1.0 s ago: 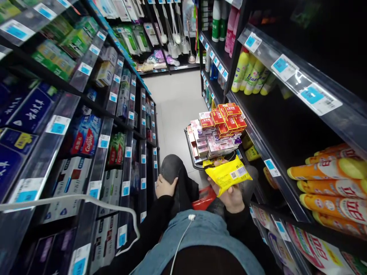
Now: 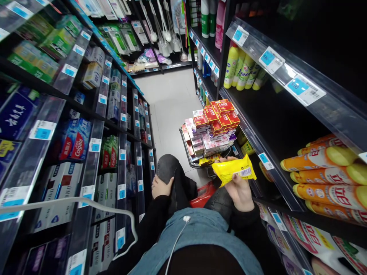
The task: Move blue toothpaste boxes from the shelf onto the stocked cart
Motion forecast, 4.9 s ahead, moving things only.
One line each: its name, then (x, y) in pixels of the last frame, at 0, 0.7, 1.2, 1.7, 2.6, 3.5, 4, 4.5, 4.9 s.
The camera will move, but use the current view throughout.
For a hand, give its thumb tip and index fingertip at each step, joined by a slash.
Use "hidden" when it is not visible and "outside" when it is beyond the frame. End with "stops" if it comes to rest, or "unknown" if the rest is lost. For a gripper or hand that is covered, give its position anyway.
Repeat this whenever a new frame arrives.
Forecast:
yellow soap packet: (233, 170) (243, 169) (244, 169) (243, 168) (221, 181) (218, 179) (212, 175) (205, 180) (201, 188)
left hand: (172, 177)/(155, 175) (172, 177)/(155, 175) (173, 177)/(155, 175) (173, 177)/(155, 175) (210, 188)/(217, 183) (196, 181)/(195, 180) (199, 182)/(204, 188) (190, 188)/(192, 195) (181, 175)/(194, 171)
right hand: (234, 175)/(230, 157) (245, 166)/(240, 154) (246, 165)/(241, 156) (245, 165)/(240, 156) (224, 184)/(217, 167) (214, 185)/(211, 168) (209, 175)/(208, 164) (217, 178)/(211, 173) (218, 194)/(213, 192)

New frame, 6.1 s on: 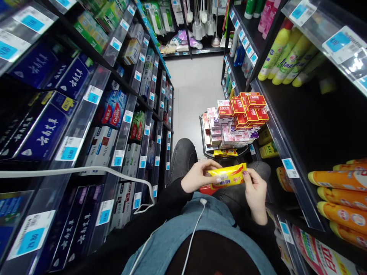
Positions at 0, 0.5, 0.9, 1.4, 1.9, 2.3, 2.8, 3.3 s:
yellow soap packet: (227, 176) (218, 168) (227, 167) (229, 168) (226, 166) (227, 167) (226, 166) (212, 150)
left hand: (223, 182)/(221, 170) (224, 175)/(222, 165) (212, 161)/(220, 166) (215, 163)/(222, 171) (215, 161)/(222, 169) (214, 160)/(221, 168) (213, 160)/(221, 167) (199, 149)/(206, 152)
right hand: (244, 173)/(240, 174) (232, 173)/(233, 161) (236, 170)/(235, 169) (242, 169)/(240, 170) (241, 166)/(240, 170) (241, 165)/(242, 174) (241, 166)/(240, 172) (239, 171)/(238, 170)

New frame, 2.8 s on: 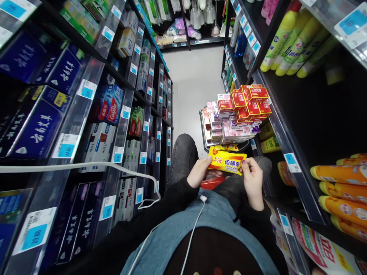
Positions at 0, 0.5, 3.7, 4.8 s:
yellow soap packet: (227, 162) (212, 146) (219, 166) (215, 166)
left hand: (213, 156)/(221, 163) (199, 145)/(206, 148) (211, 156)/(231, 161) (220, 163)/(219, 158)
right hand: (242, 161)/(241, 167) (240, 166)/(238, 165) (236, 170)/(233, 165) (236, 170)/(233, 165)

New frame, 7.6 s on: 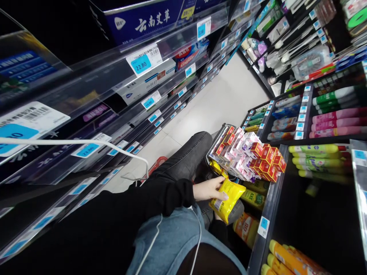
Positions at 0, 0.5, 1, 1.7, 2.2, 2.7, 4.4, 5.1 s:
yellow soap packet: (228, 199) (233, 192) (227, 179) (219, 204) (283, 188) (286, 163) (293, 168) (293, 168)
left hand: (230, 201)/(232, 188) (230, 205)/(233, 187) (231, 181)/(226, 177) (218, 211)/(220, 204) (204, 169)/(205, 155) (192, 157)/(185, 141) unknown

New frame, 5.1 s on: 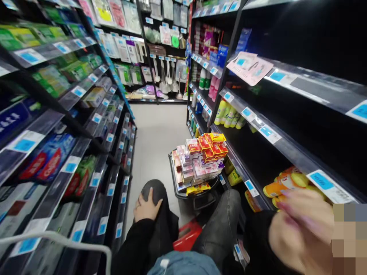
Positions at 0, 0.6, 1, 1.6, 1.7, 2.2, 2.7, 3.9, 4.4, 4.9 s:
right hand: (257, 205)/(266, 196) (219, 214)/(216, 213) (218, 214)/(216, 213) (216, 206)/(214, 203) (218, 186)/(218, 178) (218, 145)/(211, 132) (218, 145)/(212, 134) (219, 145)/(212, 133) (230, 162)/(230, 162) (221, 209)/(219, 204)

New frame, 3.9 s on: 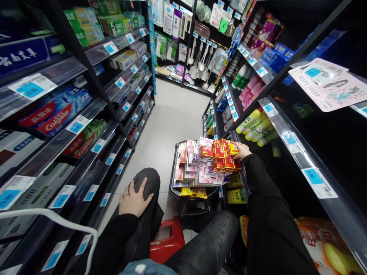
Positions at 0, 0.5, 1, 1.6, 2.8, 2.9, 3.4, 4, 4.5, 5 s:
orange dish soap bottle: (312, 248) (312, 248) (312, 248) (312, 248) (312, 248) (312, 248) (313, 239) (250, 246) (206, 238) (212, 217)
left hand: (150, 192)/(145, 178) (150, 193)/(145, 179) (150, 190)/(145, 177) (150, 190)/(145, 176) (161, 189)/(151, 177) (162, 190)/(151, 177) (163, 192)/(151, 176) (186, 218)/(195, 208) (202, 250)/(217, 260) (216, 254)/(204, 220)
right hand: (234, 158)/(232, 142) (245, 187)/(244, 186) (213, 230)/(212, 223) (214, 228)/(213, 222) (285, 236)/(296, 235) (292, 239)/(307, 240) (324, 228)/(340, 242) (297, 257)/(287, 236) (238, 194)/(229, 194) (232, 212)/(219, 202)

